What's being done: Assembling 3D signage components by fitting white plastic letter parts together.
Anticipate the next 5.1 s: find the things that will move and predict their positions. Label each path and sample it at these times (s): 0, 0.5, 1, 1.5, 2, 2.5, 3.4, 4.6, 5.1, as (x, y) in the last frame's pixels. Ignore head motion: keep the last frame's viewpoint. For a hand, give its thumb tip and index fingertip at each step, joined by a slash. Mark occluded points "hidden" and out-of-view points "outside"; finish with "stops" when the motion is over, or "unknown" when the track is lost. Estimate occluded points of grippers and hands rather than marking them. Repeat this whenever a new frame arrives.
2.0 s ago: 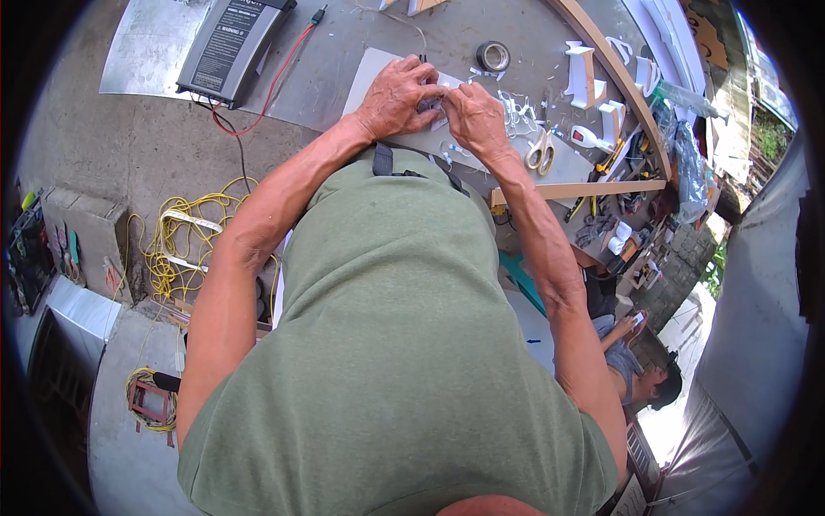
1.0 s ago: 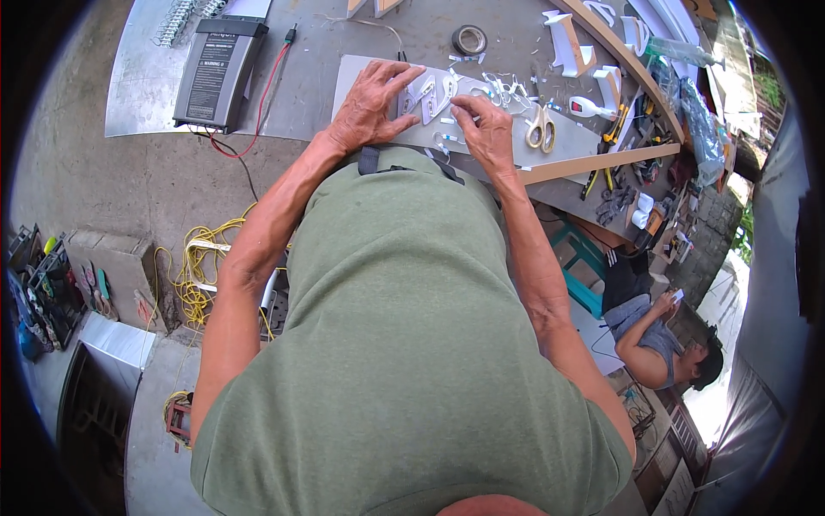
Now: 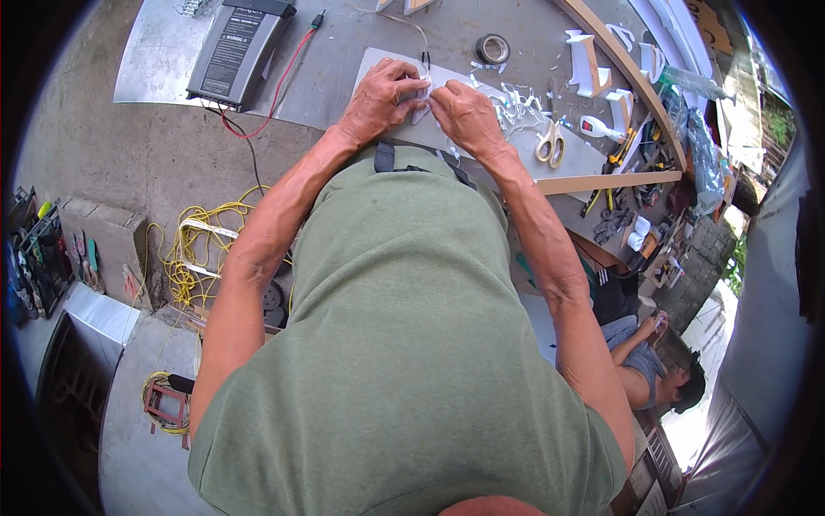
flat white W backplate with LEDs and wire: (424, 103) (432, 102) (431, 104) (426, 102) (432, 102) (425, 104) (441, 98) (439, 106) (434, 99)
left hand: (420, 104)/(429, 85) (420, 105)/(431, 85) (419, 105)/(433, 83) (418, 104)/(430, 82) (419, 105)/(431, 83) (416, 102)/(429, 84) (412, 107)/(427, 85) (419, 120)/(436, 98) (404, 92)/(400, 76)
right hand: (431, 105)/(438, 102) (443, 98)/(438, 91) (448, 102)/(432, 92) (427, 97)/(436, 98) (447, 97)/(444, 90) (435, 103)/(427, 93) (427, 134)/(426, 109) (459, 118)/(449, 88) (468, 118)/(469, 106)

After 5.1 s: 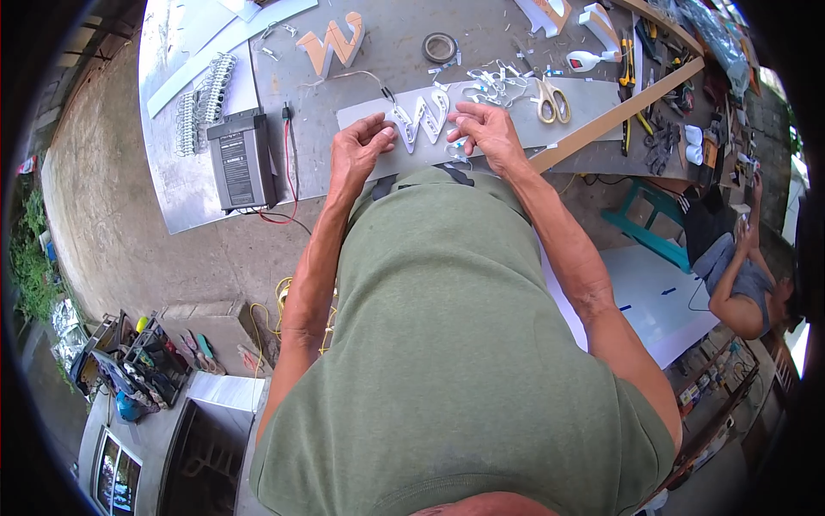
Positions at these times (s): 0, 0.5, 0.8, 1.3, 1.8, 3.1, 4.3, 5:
flat white W backplate with LEDs and wire: (420, 120) (416, 110) (410, 99) (408, 99) (403, 96) (404, 44) (362, 98) (367, 107)
hollow white W letter shell with tan face: (331, 44) (331, 44) (331, 44) (331, 44) (331, 44) (326, 108) (348, 112) (346, 115)
left hand: (389, 130)/(382, 115) (389, 126)/(388, 118) (393, 126)/(392, 119) (391, 127)/(393, 118) (378, 115)/(371, 109) (270, 109)/(318, 78) (343, 114)/(353, 68) (357, 128)/(350, 71)
right hand: (458, 120)/(457, 107) (448, 111)/(446, 101) (437, 104)/(435, 96) (431, 96)/(420, 88) (425, 90)/(413, 87) (437, 55)/(432, 43) (390, 144)/(369, 139) (405, 121)/(397, 92)

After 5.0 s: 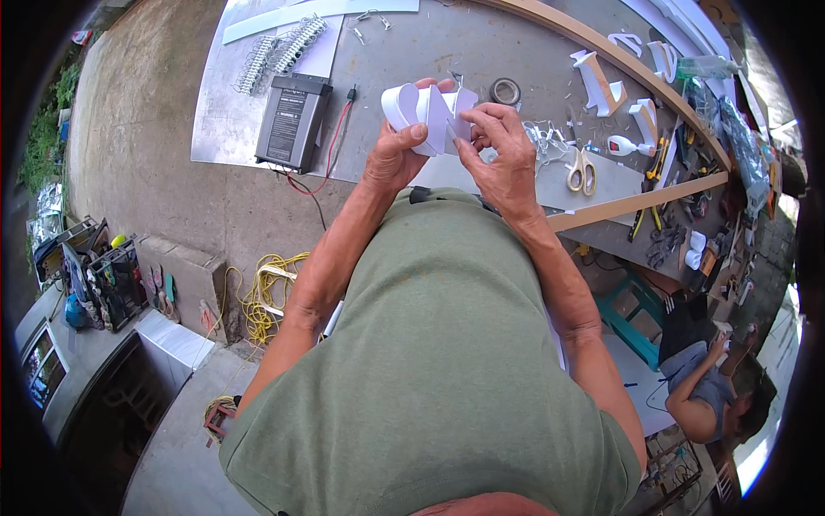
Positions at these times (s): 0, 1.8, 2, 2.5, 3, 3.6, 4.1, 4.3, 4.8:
flat white W backplate with LEDs and wire: (436, 116) (474, 164) (474, 163) (471, 140) (479, 156) (468, 155) (451, 201) (466, 207) (470, 212)
hollow white W letter shell with tan face: (420, 114) (449, 149) (448, 148) (448, 136) (458, 146) (449, 141) (451, 175) (459, 177) (463, 184)
left hand: (425, 128)/(432, 80) (458, 215)/(470, 112) (460, 220)/(470, 114) (469, 197)/(467, 103) (478, 194)/(475, 109) (467, 185)/(462, 109) (447, 191)/(453, 128) (458, 226)/(463, 139) (457, 238)/(472, 149)
right hand: (461, 142)/(465, 114) (473, 172)/(476, 145) (474, 173)/(475, 147) (481, 160)/(478, 126) (464, 183)/(484, 135) (469, 174)/(474, 151) (493, 188)/(507, 140) (478, 214)/(487, 153) (485, 223)/(489, 164)

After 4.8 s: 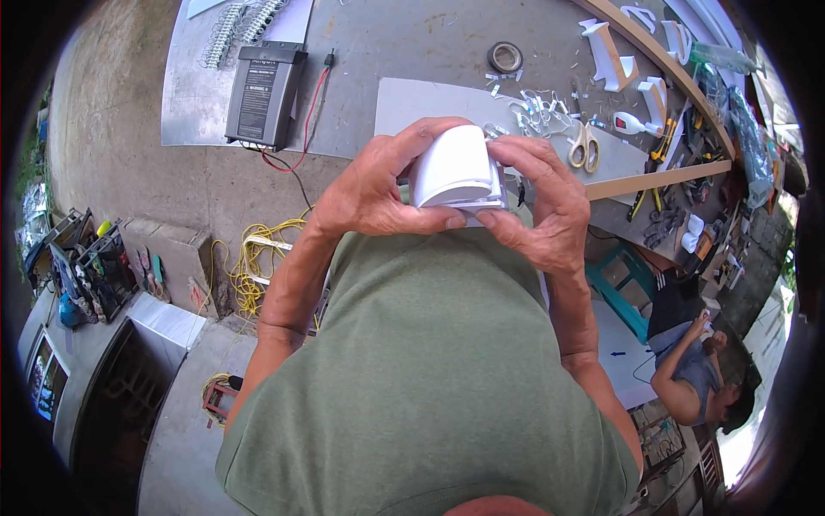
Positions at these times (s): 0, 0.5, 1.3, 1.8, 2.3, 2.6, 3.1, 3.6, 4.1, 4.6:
flat white W backplate with LEDs and wire: (465, 201) (457, 198) (445, 190) (448, 213) (447, 211) (427, 168) (426, 143) (426, 138) (431, 136) (432, 142)
hollow white W letter shell with tan face: (458, 168) (453, 165) (445, 154) (450, 175) (448, 176) (434, 145) (437, 164) stops
left hand: (450, 228)/(469, 127) (446, 214)/(457, 124) (430, 199)/(431, 105) (432, 231)/(442, 129) (431, 227)/(446, 127) (407, 167)/(425, 92) (408, 119)/(437, 110) (410, 114)/(440, 118) (419, 119)/(446, 122) (421, 124)/(447, 127)
right hand: (483, 213)/(491, 149) (477, 203)/(488, 140) (465, 220)/(486, 137) (467, 228)/(497, 154) (464, 228)/(495, 154) (458, 231)/(483, 145) (461, 181)/(473, 127) (458, 189)/(447, 127) (457, 187)/(472, 105) (461, 190)/(472, 135)

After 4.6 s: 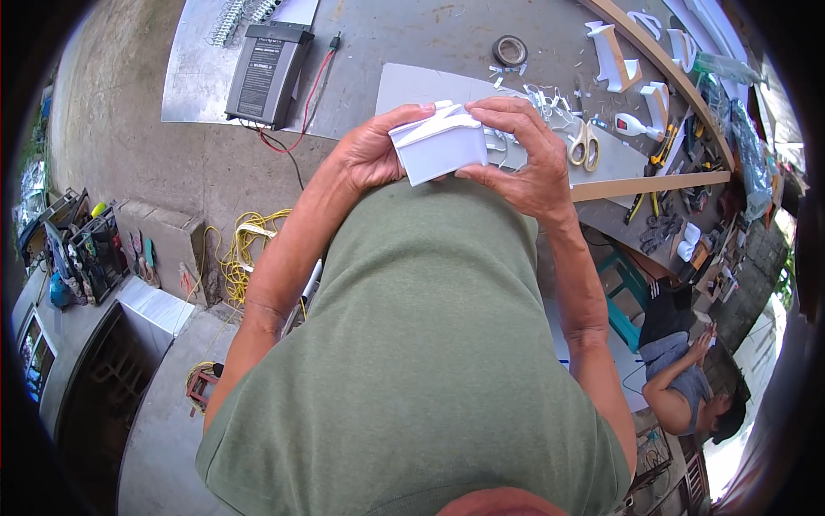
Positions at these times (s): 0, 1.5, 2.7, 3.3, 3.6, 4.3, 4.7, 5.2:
flat white W backplate with LEDs and wire: (433, 124) (420, 153) (439, 169) (443, 159) (436, 160) (422, 175) (416, 185) (414, 190)
hollow white W letter shell with tan face: (441, 147) (429, 123) (447, 140) (448, 128) (444, 133) (431, 148) (426, 156) (422, 164)
left hand: (424, 106)/(449, 113) (440, 189)/(417, 49) (449, 202)/(444, 74) (452, 179)/(443, 65) (455, 161)/(448, 92) (432, 196)/(438, 107) (430, 210)/(443, 107) (422, 211)/(429, 129)
right hand: (460, 174)/(474, 117) (468, 196)/(486, 132) (475, 193)/(484, 143) (469, 179)/(483, 132) (467, 182)/(480, 132) (456, 195)/(483, 143) (457, 198)/(483, 145) (463, 197)/(480, 149)

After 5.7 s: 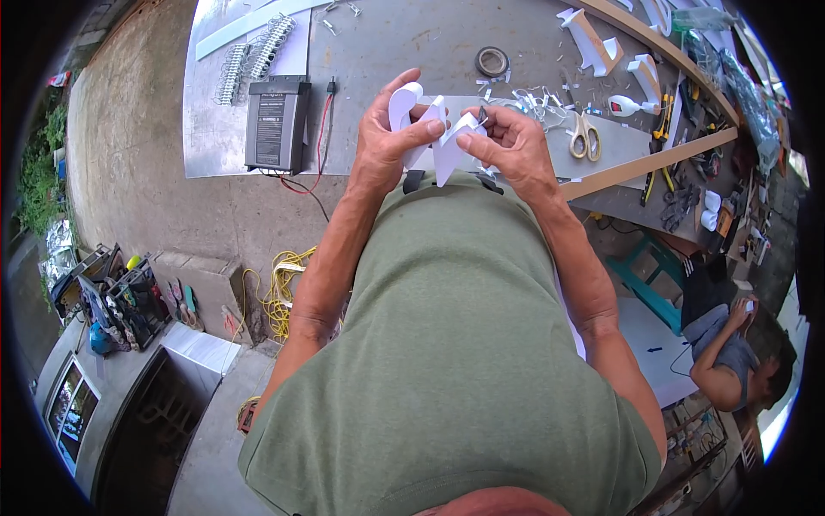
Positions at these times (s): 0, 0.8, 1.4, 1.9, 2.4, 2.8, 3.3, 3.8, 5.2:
flat white W backplate with LEDs and wire: (434, 137) (440, 122) (436, 133) (427, 155) (430, 152) (434, 156) (443, 144) (443, 151) (438, 196)
hollow white W letter shell with tan face: (434, 121) (442, 135) (440, 122) (431, 134) (435, 132) (438, 137) (444, 125) (445, 133) (438, 171)
left hand: (441, 128)/(419, 79) (425, 90)/(431, 80) (415, 98)/(419, 73) (448, 164)/(416, 91) (449, 161)/(422, 102) (454, 167)/(429, 105) (467, 151)/(426, 99) (464, 159)/(433, 104) (434, 222)/(422, 121)
right hand: (460, 142)/(464, 125) (471, 112)/(465, 127) (472, 132)/(466, 126) (461, 182)/(472, 130) (465, 173)/(476, 137) (473, 177)/(480, 143) (485, 153)/(484, 131) (487, 168)/(488, 137) unknown

